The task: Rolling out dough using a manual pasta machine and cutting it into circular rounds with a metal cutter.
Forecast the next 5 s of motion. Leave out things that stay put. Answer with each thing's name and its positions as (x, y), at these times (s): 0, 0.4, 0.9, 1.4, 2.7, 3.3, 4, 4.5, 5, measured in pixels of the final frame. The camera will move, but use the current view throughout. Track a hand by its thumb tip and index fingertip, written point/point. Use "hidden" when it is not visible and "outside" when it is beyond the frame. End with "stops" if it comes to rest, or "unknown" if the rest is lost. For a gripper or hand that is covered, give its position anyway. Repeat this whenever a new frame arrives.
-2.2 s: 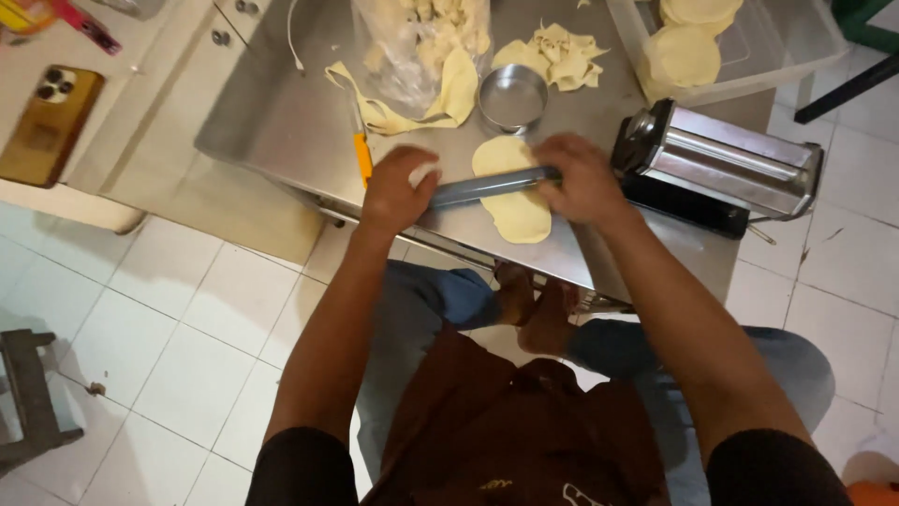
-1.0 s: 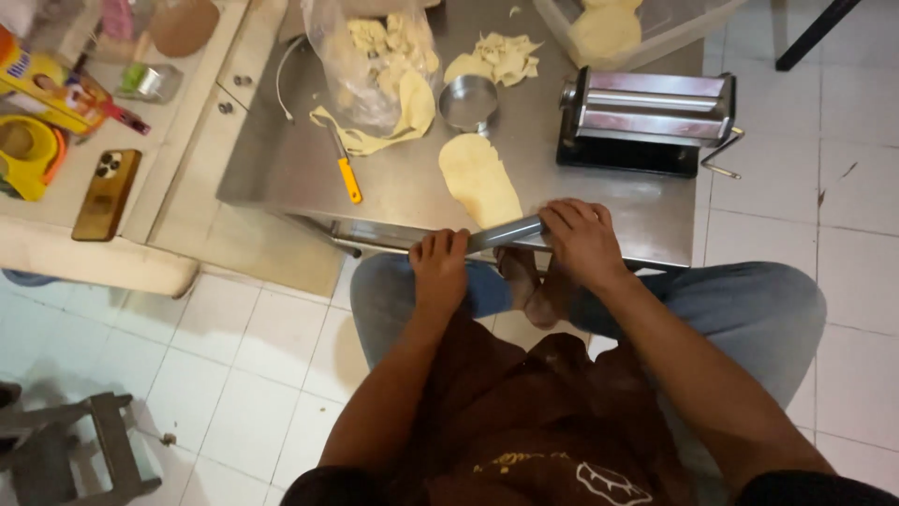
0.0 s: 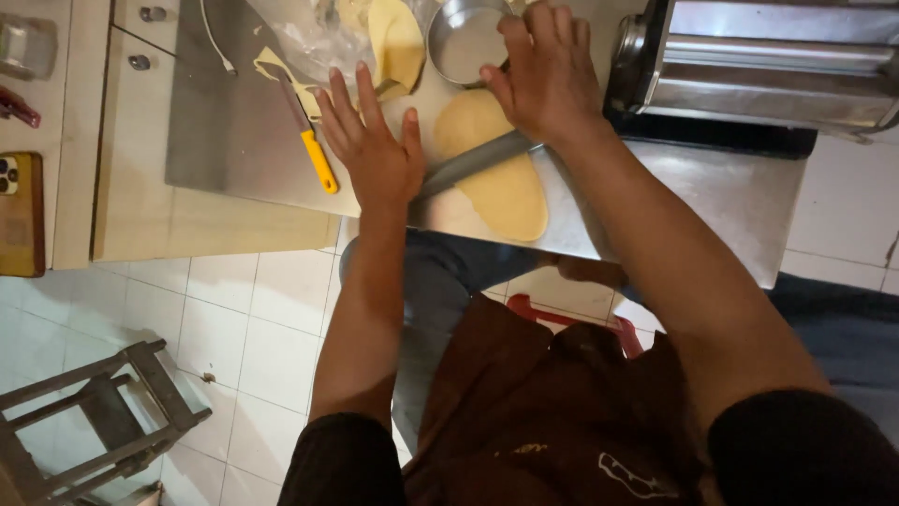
gray rolling pin: (475, 160) (511, 231) (529, 243) (635, 141) (590, 154) (451, 167) (482, 224) (550, 131) (546, 4)
flattened dough sheet: (492, 169) (492, 169) (492, 169) (486, 160) (464, 150) stops
left hand: (409, 114)/(364, 75) (486, 269)/(445, 223) (452, 253)/(449, 234) (450, 104)/(437, 98) (489, 283)/(489, 248) (398, 199)/(383, 170) (460, 256)/(415, 212) (399, 171)/(378, 147) (432, 100)/(420, 94)
right hand: (485, 77)/(505, 35) (537, 253)/(565, 180) (601, 261)/(612, 233) (650, 241)/(666, 244) (614, 236)/(636, 226) (484, 133)/(496, 106) (509, 235)/(516, 170) (582, 233)/(601, 189) (562, 136)/(570, 72)

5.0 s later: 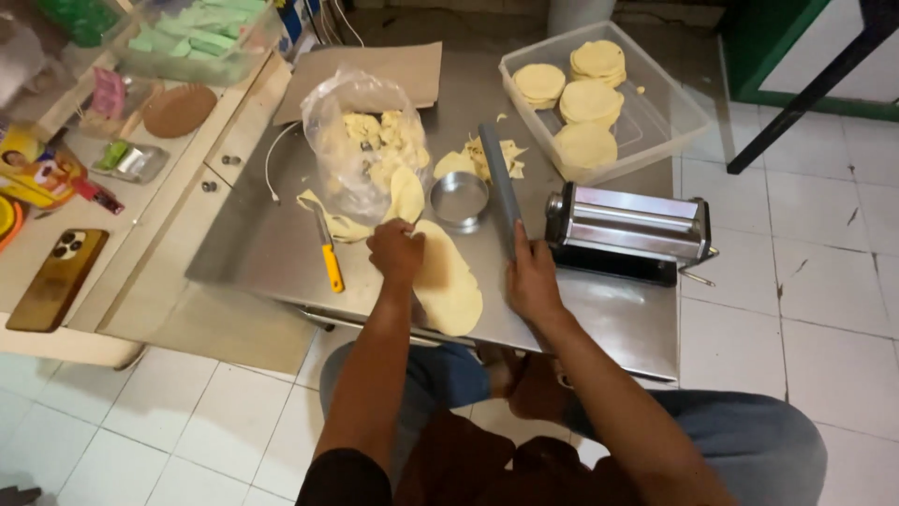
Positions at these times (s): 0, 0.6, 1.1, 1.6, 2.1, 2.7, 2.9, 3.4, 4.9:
flattened dough sheet: (444, 278) (481, 302) (520, 346) (501, 406) (552, 382) (548, 445) (556, 387) (682, 135) (680, 154)
pasta machine crank handle: (695, 267) (695, 267) (695, 267) (695, 267) (695, 267) (695, 267) (695, 267) (679, 295) (704, 298)
left hand: (420, 237)/(411, 233) (472, 279)/(468, 241) (477, 344)/(456, 320) (498, 395)/(473, 366) (500, 422)/(478, 393) (489, 376)/(571, 381) (514, 330)/(579, 328) (649, 84)/(715, 87) (699, 113)/(686, 125)
right hand: (513, 264)/(518, 222) (526, 339)/(515, 290) (577, 356)/(567, 338) (533, 406)/(475, 441) (584, 379)/(572, 354) (588, 380)/(579, 342) (688, 302)/(700, 275) (687, 372)/(686, 340) (721, 361)/(723, 352)

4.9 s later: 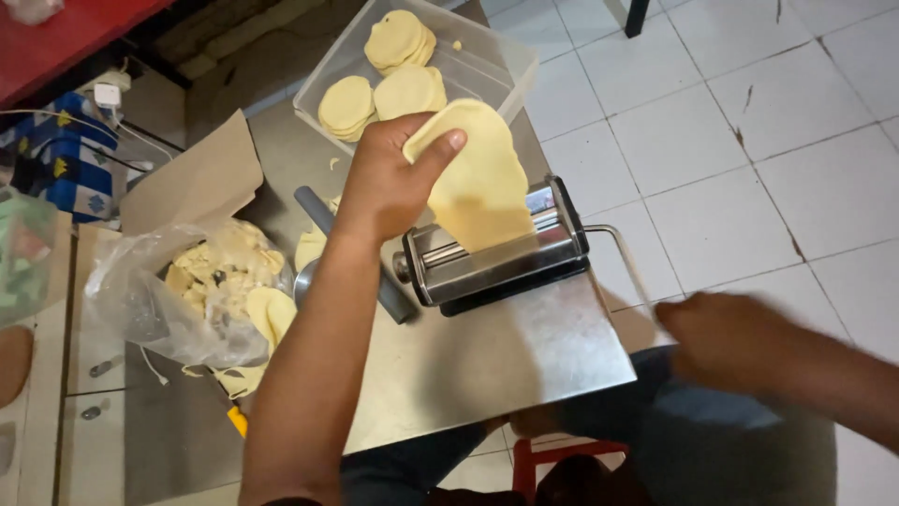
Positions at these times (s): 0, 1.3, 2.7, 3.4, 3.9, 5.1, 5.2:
flattened dough sheet: (478, 179) (491, 194) (487, 217) (489, 225) (489, 225) (508, 291) (511, 299)
pasta machine crank handle: (631, 267) (588, 157) (614, 244) (631, 266) (601, 236) (574, 175) (588, 212)
left hand: (459, 128)/(466, 136) (486, 159)/(495, 159) (485, 198)/(494, 177) (478, 176)/(488, 163) (485, 332)/(475, 317) (523, 308)/(516, 273) (516, 318)/(521, 276)
right hand: (677, 344)/(675, 329) (604, 108)/(594, 111) (615, 282)/(625, 273) (654, 331)/(673, 323) (607, 274)/(619, 271) (573, 145)/(573, 138) (583, 212)/(581, 199)

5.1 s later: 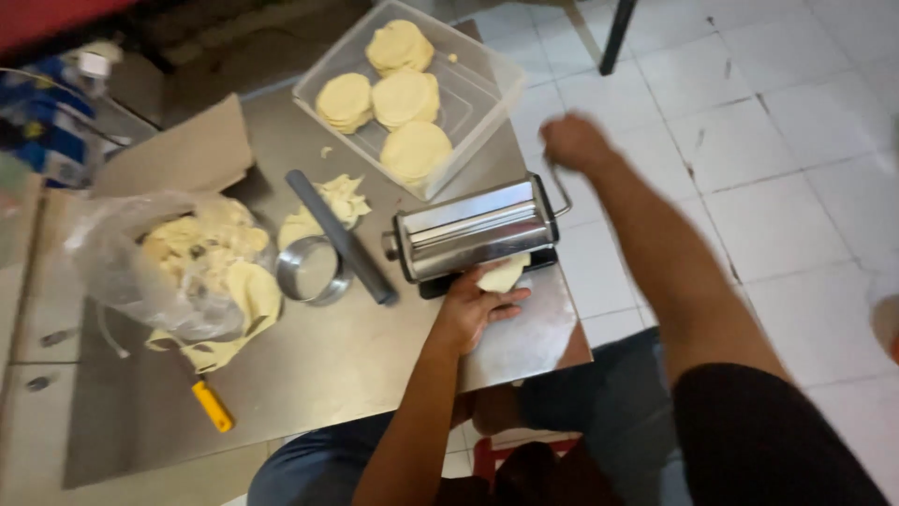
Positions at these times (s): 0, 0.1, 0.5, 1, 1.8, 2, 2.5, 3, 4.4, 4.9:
flattened dough sheet: (503, 273) (506, 279) (497, 283) (505, 347) (552, 407) (570, 421) (444, 439) (367, 387) (421, 358) (444, 350)
pasta machine crank handle: (559, 186) (569, 222) (574, 226) stops
left hand: (511, 295)/(505, 265) (504, 305)/(511, 267) (502, 297)/(516, 264) (502, 379)/(531, 364) (445, 292)/(498, 264) (447, 286)/(505, 270) (320, 374)/(343, 332) (255, 379)/(260, 346) (325, 355)/(296, 335) (344, 353)/(315, 331)
right hand: (560, 159)/(560, 153) (564, 222)/(562, 211) (562, 302)/(545, 280) (564, 290)/(503, 287) (628, 288)/(557, 302) (618, 284)/(552, 307) (503, 329)/(470, 373) (494, 280)/(466, 326) (440, 340)/(434, 317) (530, 325)/(524, 296)

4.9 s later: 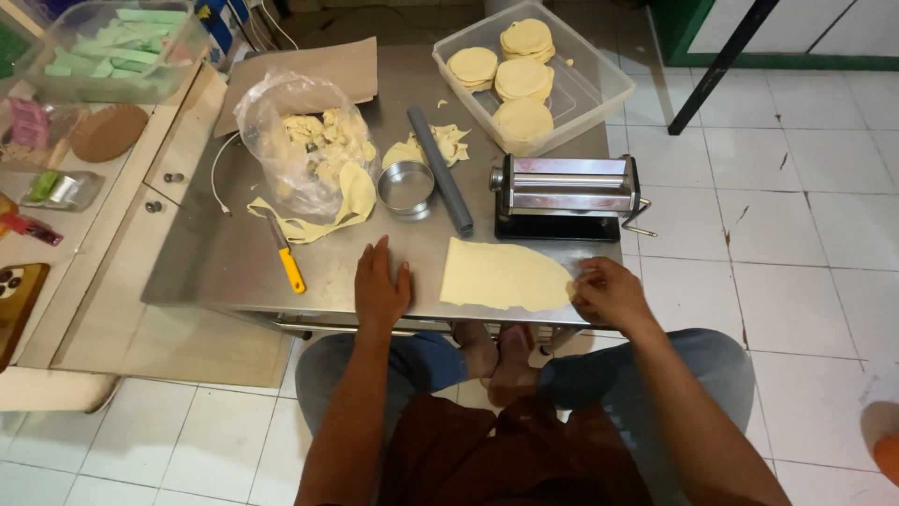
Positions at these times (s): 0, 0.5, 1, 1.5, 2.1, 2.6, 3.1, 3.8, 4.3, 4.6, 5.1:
flattened dough sheet: (506, 277) (509, 277) (509, 276) (507, 271) (498, 324) (592, 189) (600, 114) (599, 117) (570, 124) (579, 132) (575, 140)
pasta machine crank handle: (636, 221) (636, 221) (636, 221) (636, 221) (636, 221) (636, 221) (668, 246) (663, 264) (629, 200) (651, 256) (631, 236)
left hand: (407, 265)/(387, 239) (483, 278)/(459, 244) (473, 278)/(452, 243) (430, 261)/(413, 236) (471, 262)/(506, 242) (600, 171)/(611, 146) (612, 76)/(651, 50) (615, 67)/(648, 62) (576, 81)/(588, 75) (587, 79)/(594, 76) (579, 96)/(586, 91)
right hand: (575, 288)/(575, 265) (547, 299)/(566, 264) (569, 270)/(574, 272) (550, 275)/(556, 266) (517, 274)/(499, 257) (665, 204)/(676, 151) (688, 299)/(703, 300) (677, 327)/(684, 321) (626, 168)/(627, 169) (657, 312)/(659, 305) (616, 260)/(617, 246)

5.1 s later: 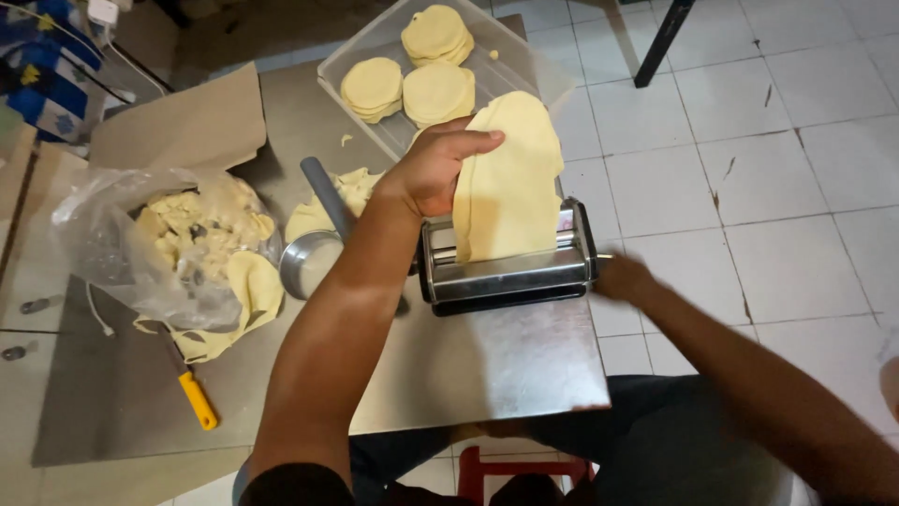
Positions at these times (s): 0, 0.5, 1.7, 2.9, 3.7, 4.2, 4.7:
flattened dough sheet: (508, 180) (513, 186) (511, 202) (520, 241) (520, 241) hidden hidden
pasta machine crank handle: (604, 259) (611, 222) (620, 181) (653, 271) (647, 264) (602, 277) (599, 188)
left hand: (496, 140)/(506, 125) (500, 161)/(509, 153) (500, 163)/(519, 152) (517, 204)/(533, 175) (509, 281)/(517, 272) (510, 283)/(517, 278) (509, 290)/(522, 279)
right hand: (590, 291)/(590, 272) (591, 190)/(594, 186) (633, 129)/(642, 136) (702, 320)/(707, 306) (685, 270)/(697, 289) (600, 323)/(613, 320) (593, 132)/(601, 135)

